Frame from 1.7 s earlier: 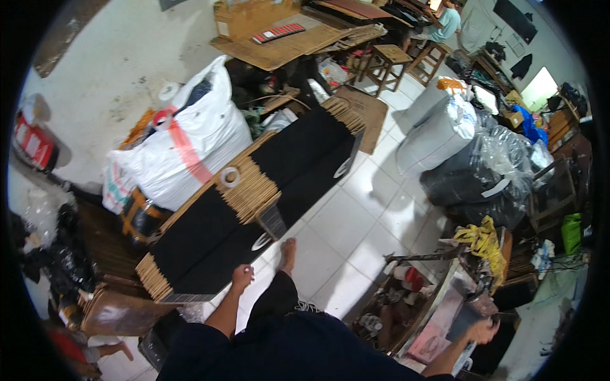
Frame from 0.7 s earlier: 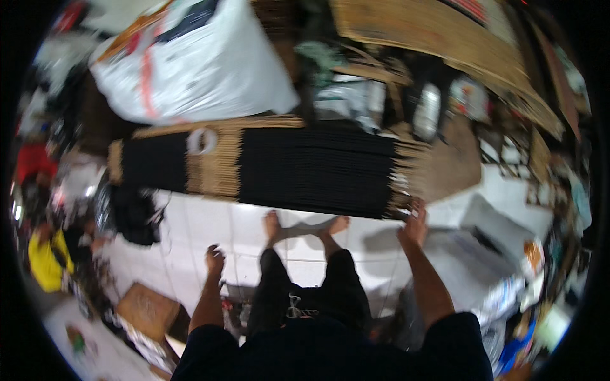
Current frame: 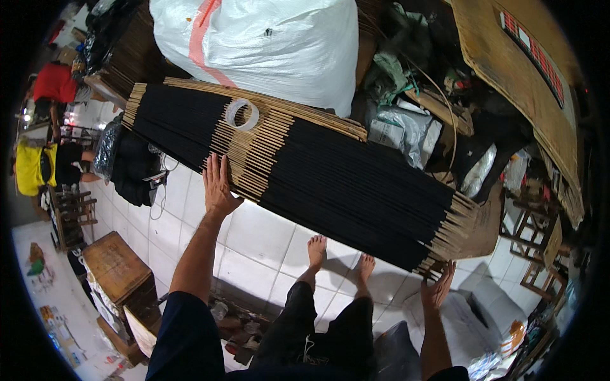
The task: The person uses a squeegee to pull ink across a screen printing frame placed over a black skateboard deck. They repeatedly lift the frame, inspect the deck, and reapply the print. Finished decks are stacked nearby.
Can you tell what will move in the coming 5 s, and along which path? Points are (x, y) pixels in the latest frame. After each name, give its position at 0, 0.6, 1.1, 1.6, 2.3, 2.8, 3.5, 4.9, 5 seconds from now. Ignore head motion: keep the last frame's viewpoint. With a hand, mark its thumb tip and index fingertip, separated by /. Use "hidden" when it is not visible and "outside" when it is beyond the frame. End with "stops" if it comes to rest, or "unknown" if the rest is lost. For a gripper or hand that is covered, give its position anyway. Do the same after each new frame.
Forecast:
stack of boards with black fabric: (334, 229) (323, 249) (318, 245) (340, 251) (344, 273) (329, 292) (216, 289) (185, 287) (185, 284)
left hand: (242, 198)/(224, 155) (229, 217)/(214, 181) (229, 225)/(220, 182) (227, 217)/(222, 167) (333, 264)/(291, 286) (287, 299)/(270, 308) (214, 301)/(205, 317) (236, 326)/(240, 337) (238, 327)/(232, 340)
right hand: (428, 278)/(446, 263) (430, 271)/(426, 274) (420, 273)/(414, 280) (442, 277)/(439, 282) (432, 292)/(426, 300) (425, 306)/(428, 305) (297, 296)/(307, 307) (252, 285)/(267, 286) (275, 233)/(279, 223)

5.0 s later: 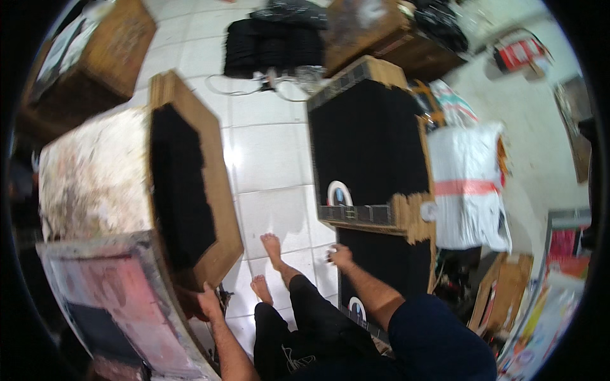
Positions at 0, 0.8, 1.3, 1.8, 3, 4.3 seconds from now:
stack of boards with black fabric: (353, 152) (353, 152) (352, 149) (334, 146) (228, 182) (220, 144)
left hand: (207, 283)/(178, 286) (350, 237)/(345, 247) (354, 226)/(365, 221) (323, 226)/(330, 224) (236, 289)/(241, 278) (209, 197)/(225, 210)
right hand: (325, 252)/(330, 249) (381, 248)/(392, 237) (378, 198)/(399, 177) (335, 141)/(355, 126) (210, 203)/(231, 171) (227, 20)/(224, 22)

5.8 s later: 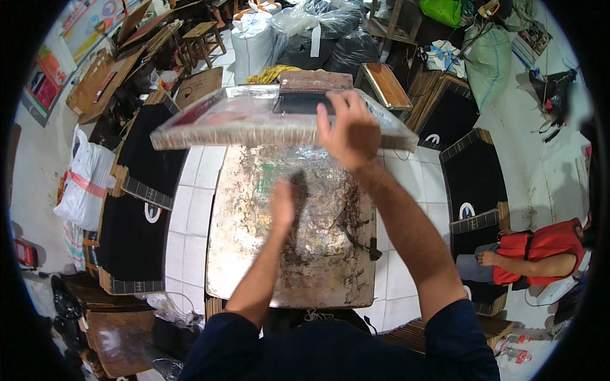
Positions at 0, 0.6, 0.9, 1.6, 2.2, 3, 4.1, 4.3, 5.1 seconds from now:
screen printing frame: (284, 116) (288, 68) (304, 61) (291, 57) (291, 58) (294, 56) (292, 165) (293, 176) (294, 179)
wooden squeegee: (315, 82) (315, 82) (315, 82) (315, 82) (315, 82) (315, 82) (315, 82) (315, 82) (305, 112)
board with printed black fabric: hidden hidden (230, 257) (138, 245) (169, 228) (293, 213) (291, 242) stops
left hand: (281, 185)/(290, 186) (206, 263)/(206, 266) (219, 293)/(216, 294) (109, 299)/(105, 301) (126, 308)/(131, 320) (224, 262)/(204, 259) (207, 203)/(224, 205) (231, 221)/(238, 232) (273, 236)/(254, 213)
right hand: (321, 111)/(332, 98) (358, 33)/(364, 32) (379, 21)/(379, 24) (354, 15)/(364, 15) (355, 24)/(365, 24) (350, 17)/(359, 20) (325, 195)/(332, 181) (326, 157)/(335, 135) (326, 164)/(325, 150)

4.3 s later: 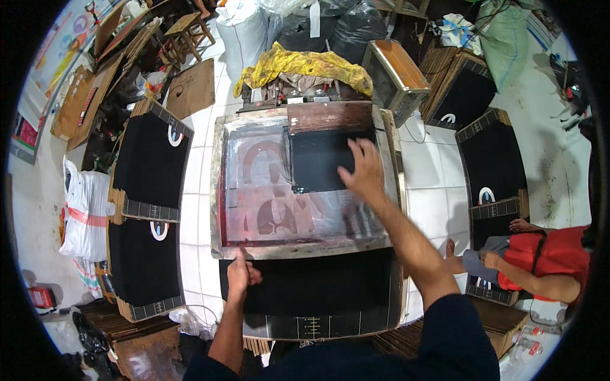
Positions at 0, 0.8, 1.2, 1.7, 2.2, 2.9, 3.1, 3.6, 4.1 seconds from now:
wooden squeegee: (330, 116) (334, 168) (335, 180) (333, 137) (332, 121) (334, 133) (339, 179) (343, 170) (336, 142)
left hand: (240, 252)/(249, 260) (288, 262)/(265, 241) (289, 263)/(266, 242) (287, 268)/(265, 246) (287, 266)/(263, 246) (287, 267)/(266, 245) (287, 264)/(265, 243) (276, 264)/(268, 248) (276, 264)/(268, 248)
right hand: (342, 169)/(351, 143) (342, 177)/(340, 160) (342, 189)/(341, 175) (338, 144)/(336, 138) (333, 132)/(332, 122) (337, 143)/(335, 134) (345, 183)/(341, 176) (346, 173)/(341, 163) (341, 150)/(337, 136)

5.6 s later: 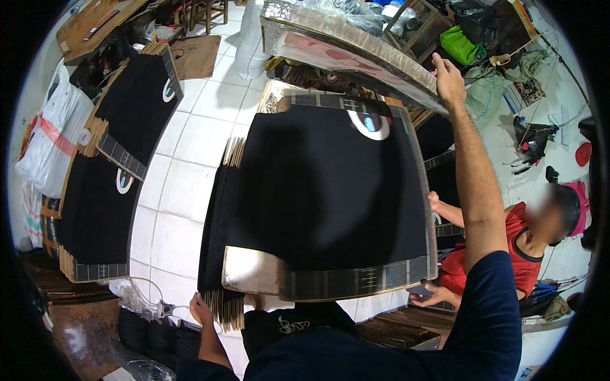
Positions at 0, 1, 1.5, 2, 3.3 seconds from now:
screen printing frame: (353, 55) (363, 53) (360, 56) (370, 54) (315, 154)
board with printed black fabric: (206, 238) (92, 196) (271, 206) (310, 202) (345, 210)
right hand: (435, 54)/(435, 62) (432, 40)/(434, 42) (431, 51)/(433, 50) (435, 42)/(435, 51) (353, 159)/(364, 142)

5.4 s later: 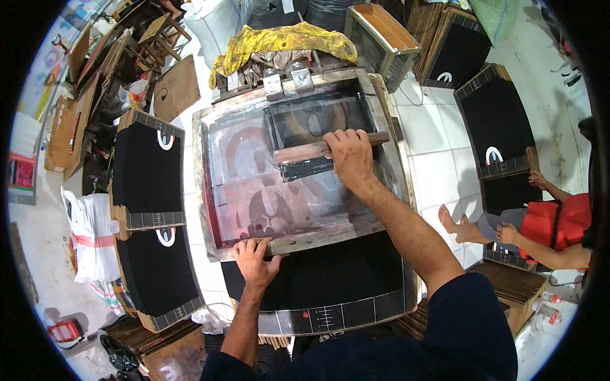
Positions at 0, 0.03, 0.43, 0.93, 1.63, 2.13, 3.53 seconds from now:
screen printing frame: (297, 167) (297, 166) (295, 163) (294, 165) (235, 91) (228, 27) (218, 42)
wooden squeegee: (331, 148) (330, 146) (327, 141) (309, 83) hidden hidden hidden
board with printed black fabric: hidden hidden hidden hidden hidden (246, 254) (271, 235)
left hand: (280, 253)/(269, 238) (279, 253)/(269, 239) (281, 252)/(270, 238) (279, 253)/(268, 238) (219, 278)/(219, 279) (253, 312)/(252, 310) (208, 314)/(214, 314)
right hand: (334, 147)/(331, 140) (333, 143)/(330, 136) (333, 146)/(327, 133) (322, 102)/(323, 79) outside outside outside

